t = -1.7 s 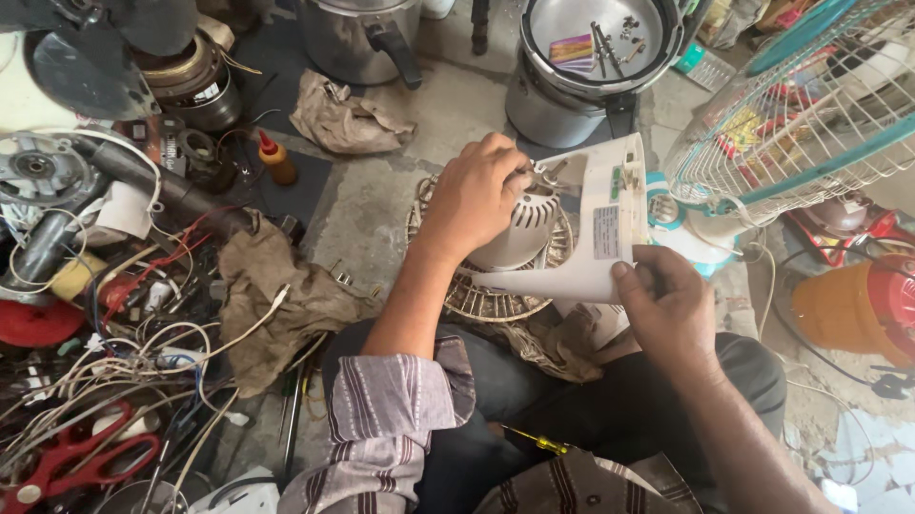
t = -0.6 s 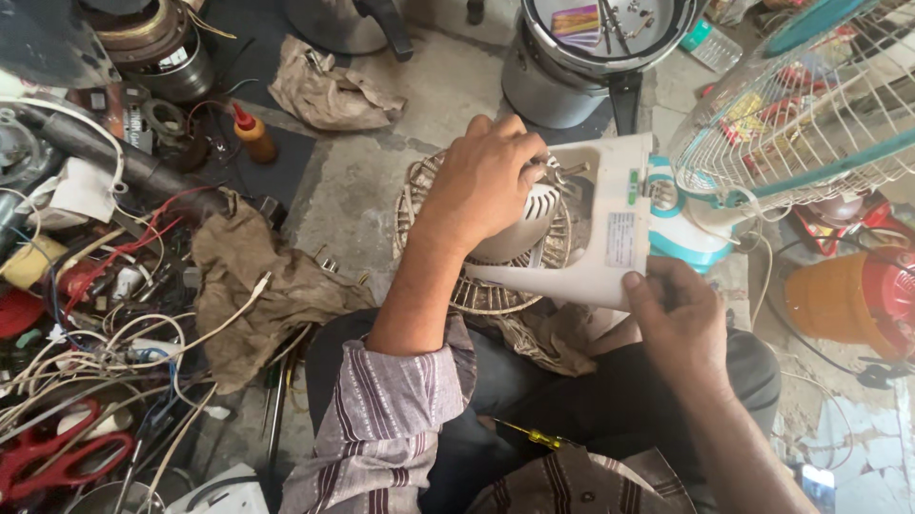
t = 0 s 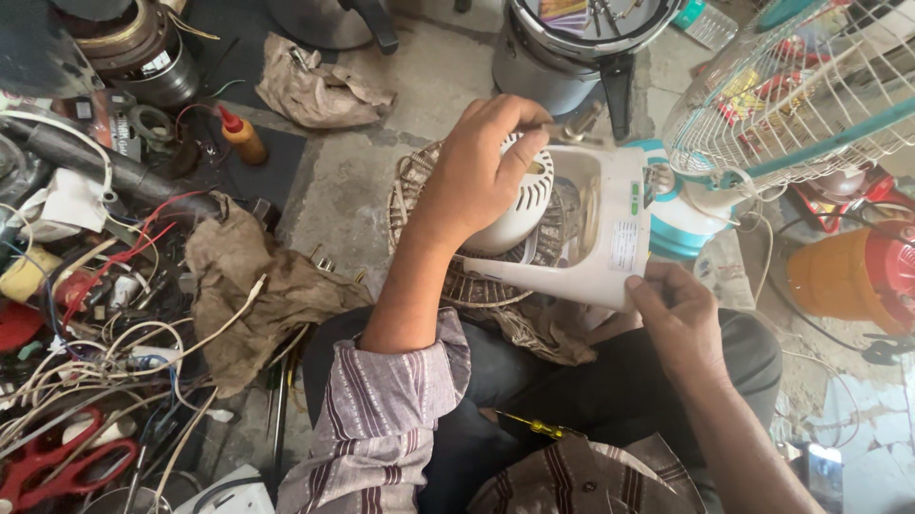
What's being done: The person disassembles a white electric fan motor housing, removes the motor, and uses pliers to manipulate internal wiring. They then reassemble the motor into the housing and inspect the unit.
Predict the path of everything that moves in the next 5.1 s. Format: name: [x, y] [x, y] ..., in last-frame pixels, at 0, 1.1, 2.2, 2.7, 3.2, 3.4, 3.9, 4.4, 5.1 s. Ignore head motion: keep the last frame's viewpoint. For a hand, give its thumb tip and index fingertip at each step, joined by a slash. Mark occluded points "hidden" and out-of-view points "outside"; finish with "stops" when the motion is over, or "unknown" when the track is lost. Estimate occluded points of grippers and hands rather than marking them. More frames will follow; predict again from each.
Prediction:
white fan motor housing with U-shaped bracket: [558, 223] [563, 233] [541, 227] [544, 178] [547, 148] [573, 145] [555, 164] [530, 170] [567, 205]
left hand: [542, 136]/[541, 120] [535, 138]/[546, 116] [407, 149]/[398, 157] [457, 158]/[435, 141] [488, 164]/[499, 145] [490, 110]/[509, 156] [507, 162]/[498, 169] [477, 186]/[483, 177] [540, 253]/[516, 157]
right hand: [634, 282]/[634, 274] [745, 357]/[732, 342] [599, 304]/[613, 292] [544, 220]/[556, 192] [531, 191]/[537, 165] [552, 204]/[550, 169] [612, 235]/[594, 230] [592, 192]/[557, 145] [642, 206]/[595, 175]

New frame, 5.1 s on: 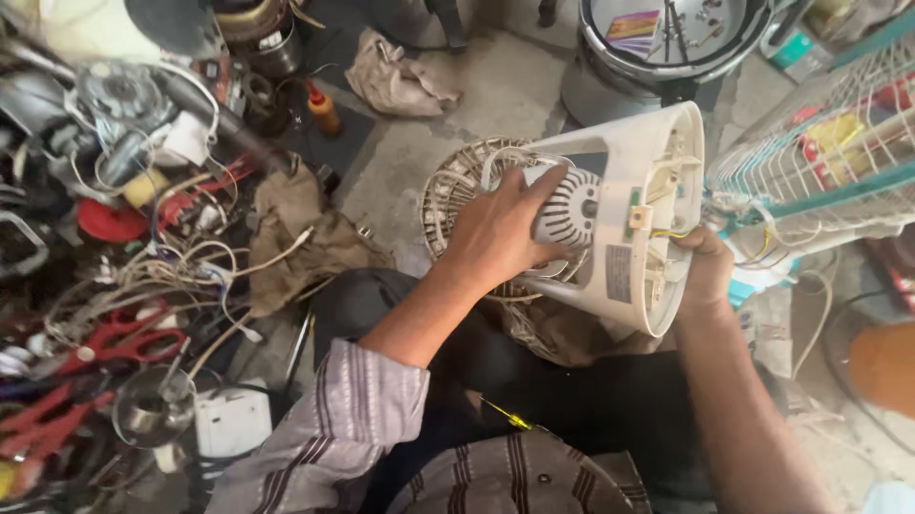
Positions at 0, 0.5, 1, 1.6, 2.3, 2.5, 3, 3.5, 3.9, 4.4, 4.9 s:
white fan motor housing with U-shaped bracket: [608, 221] [581, 236] [599, 231] [616, 223] [507, 306] [462, 348] [466, 338] [497, 336] [548, 367] [480, 398] [444, 418]
left hand: [567, 258]/[562, 163] [568, 271]/[556, 181] [470, 253]/[459, 240] [517, 174]/[519, 183] [460, 259]/[427, 207] [405, 322]/[370, 273] [362, 315]/[349, 288] [379, 303]/[366, 277] [454, 345]/[416, 299] [425, 336]/[391, 294] [407, 384]/[378, 332]
right hand: [689, 239]/[648, 201] [705, 237]/[673, 189] [695, 234]/[666, 213] [695, 239]/[681, 220] [592, 284]/[561, 267] [534, 303]/[505, 294] [581, 326]/[556, 324] [566, 354]/[557, 340] [620, 363]/[615, 344] [624, 351]/[615, 331] [624, 349]/[620, 330]

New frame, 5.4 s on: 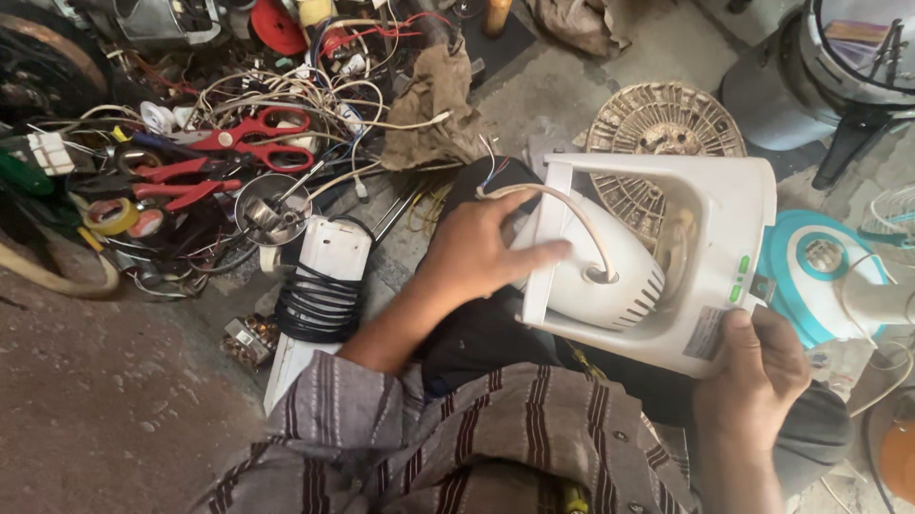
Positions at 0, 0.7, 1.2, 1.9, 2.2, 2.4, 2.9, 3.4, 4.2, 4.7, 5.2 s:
white fan motor housing with U-shaped bracket: [646, 260] [646, 263] [671, 249] [651, 237] [660, 257] [678, 276] [674, 316] [745, 326] [745, 326] [745, 326] [751, 318]
left hand: [559, 242]/[542, 192] [480, 225]/[493, 214] [488, 238]/[493, 232] [476, 240]/[491, 229] [487, 239]/[506, 228] [505, 243]/[518, 239] [541, 286]/[535, 279] [764, 274]/[749, 294] [708, 271]/[714, 245] [495, 244]/[478, 193] [536, 241]/[532, 202]
right hand: [739, 318]/[734, 308] [747, 314]/[738, 306] [786, 293]/[775, 291] [755, 268]/[744, 267] [739, 305]/[731, 305] [753, 337]/[743, 336] [750, 398]/[747, 385] [753, 382]/[763, 358] [818, 457]/[798, 449] [717, 435]/[728, 426] [732, 455]/[751, 444]

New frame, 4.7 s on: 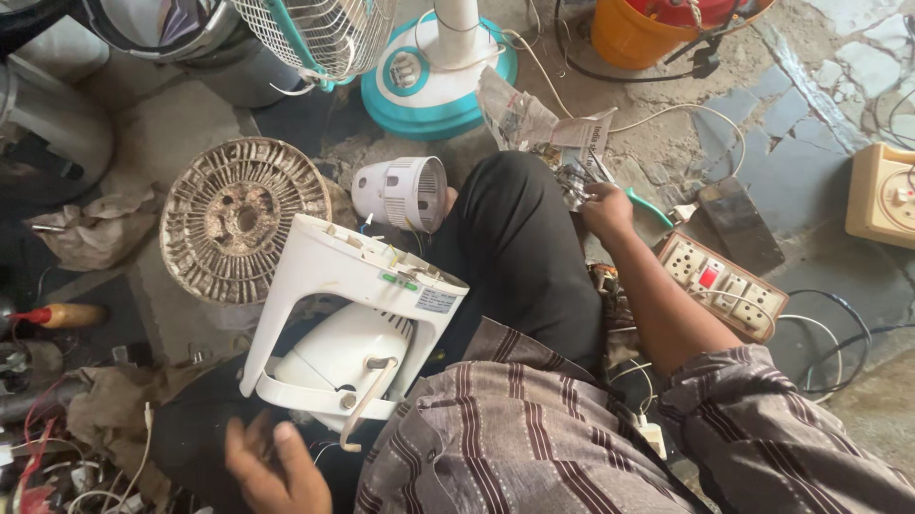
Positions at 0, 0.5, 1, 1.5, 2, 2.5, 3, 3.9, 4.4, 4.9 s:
white fan motor housing with U-shaped bracket: [355, 326] [350, 323] [342, 329] [302, 335] [267, 320] [243, 297] [137, 359] [123, 352] [127, 368] [126, 370]
left hand: [286, 431]/[238, 425] [289, 400]/[263, 377] [335, 367]/[264, 367] [271, 365]/[293, 356] [245, 385]/[275, 341] [249, 375]/[267, 337] [186, 443]/[219, 385] [139, 369]/[182, 347] [141, 373]/[176, 340] [132, 383]/[162, 341]
right hand: [590, 206]/[588, 189] [609, 202]/[608, 177] [596, 194]/[590, 164] [416, 348]/[414, 332] [347, 263]/[341, 242] [330, 229]/[332, 227] [229, 260]/[235, 242] [151, 263]/[167, 255] [140, 318]/[150, 276] [159, 311]/[156, 263]

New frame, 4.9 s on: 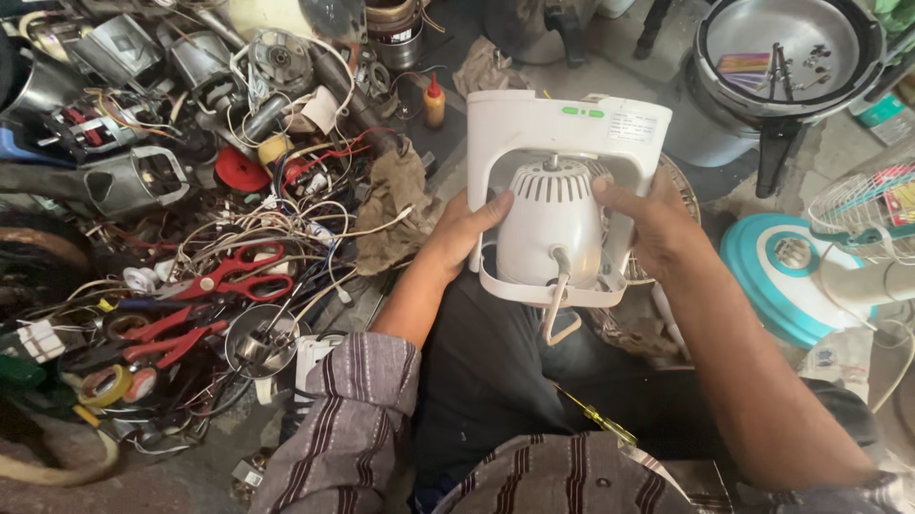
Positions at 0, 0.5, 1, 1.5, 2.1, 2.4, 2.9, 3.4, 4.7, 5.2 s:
white fan motor housing with U-shaped bracket: [560, 197] [560, 200] [569, 212] [582, 205] [575, 199] [573, 207] [570, 216] [582, 215] [700, 84] [673, 120]
left hand: [505, 196]/[514, 188] [502, 192]/[514, 201] [520, 209]/[523, 203] [572, 174]/[581, 63] [573, 166]/[557, 107] [553, 164]/[557, 82] [508, 195]/[521, 195] [523, 200]/[530, 206] [627, 80]/[637, 61] [620, 113]/[623, 90]
right hand: [597, 187]/[603, 156] [597, 190]/[626, 157] [605, 185]/[623, 160] [617, 184]/[606, 161] [611, 175]/[610, 146] [604, 183]/[619, 154] [622, 194]/[617, 161] [635, 195]/[632, 165] [774, 72]/[824, 8] [711, 134]/[762, 81]

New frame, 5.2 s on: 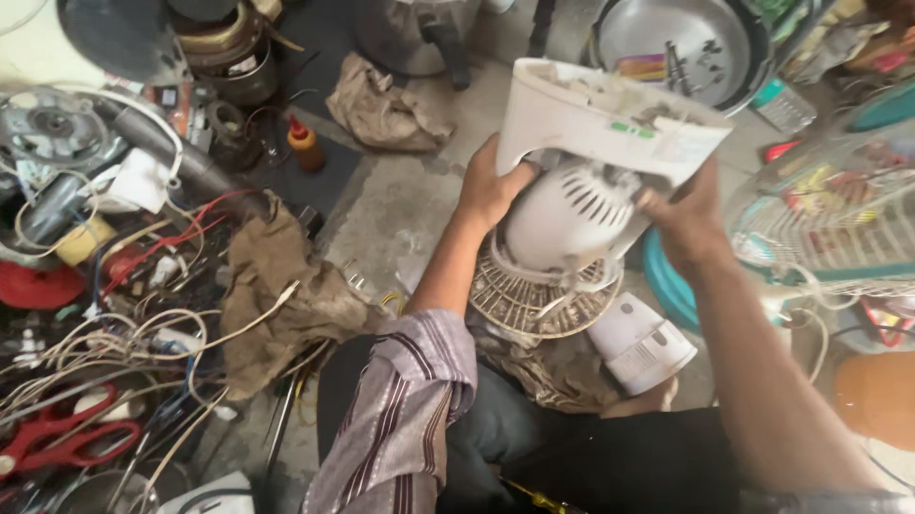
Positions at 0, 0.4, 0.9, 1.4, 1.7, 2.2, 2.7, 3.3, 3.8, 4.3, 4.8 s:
white fan motor housing with U-shaped bracket: [589, 171] [590, 178] [591, 182] [582, 207] [564, 218] [568, 198] [573, 200] [578, 205] [566, 197] [576, 195] [562, 185]
left hand: [533, 164]/[532, 134] [606, 223]/[584, 182] [605, 230]/[564, 184] [569, 263]/[571, 225] [562, 246]/[563, 220] [560, 249]/[554, 215] [557, 243]/[539, 194] [554, 247]/[542, 206] [560, 235]/[545, 191] [561, 234]/[555, 203] [573, 205]/[566, 163]
right hand: [632, 197]/[671, 126] [617, 198]/[661, 134] [623, 208]/[666, 154] [602, 253]/[628, 208] [595, 270]/[605, 243] [608, 244]/[613, 218] [592, 251]/[600, 230] [597, 263]/[595, 235] [590, 261]/[581, 235] [593, 258]/[581, 238] [596, 218]/[585, 214]

